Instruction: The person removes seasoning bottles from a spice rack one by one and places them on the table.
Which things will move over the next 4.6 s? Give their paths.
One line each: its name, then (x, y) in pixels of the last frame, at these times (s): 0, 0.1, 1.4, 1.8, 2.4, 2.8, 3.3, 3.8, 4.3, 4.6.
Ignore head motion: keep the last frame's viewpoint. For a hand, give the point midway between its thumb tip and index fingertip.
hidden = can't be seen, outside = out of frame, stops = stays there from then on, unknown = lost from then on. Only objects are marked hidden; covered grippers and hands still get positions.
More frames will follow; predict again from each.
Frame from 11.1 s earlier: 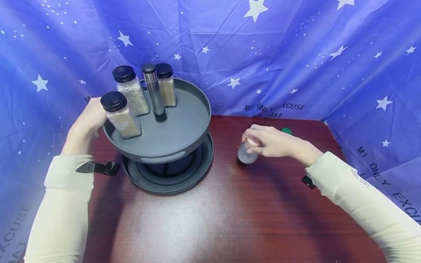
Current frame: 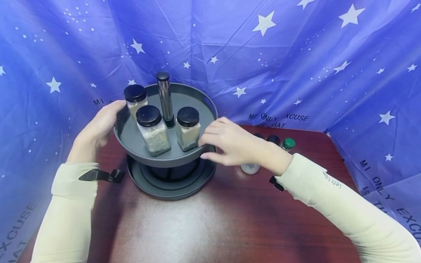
right hand: (206, 151) (202, 154) (189, 158) (203, 152) (190, 158) (197, 156) (200, 152) (211, 123) (208, 109) (198, 108)

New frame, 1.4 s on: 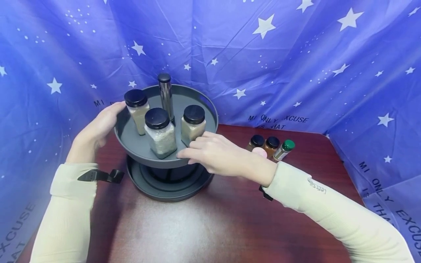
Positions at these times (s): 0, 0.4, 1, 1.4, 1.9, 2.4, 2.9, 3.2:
right hand: (189, 159) (203, 153) (190, 160) (197, 157) (200, 153) (212, 124) (209, 110) (199, 110)

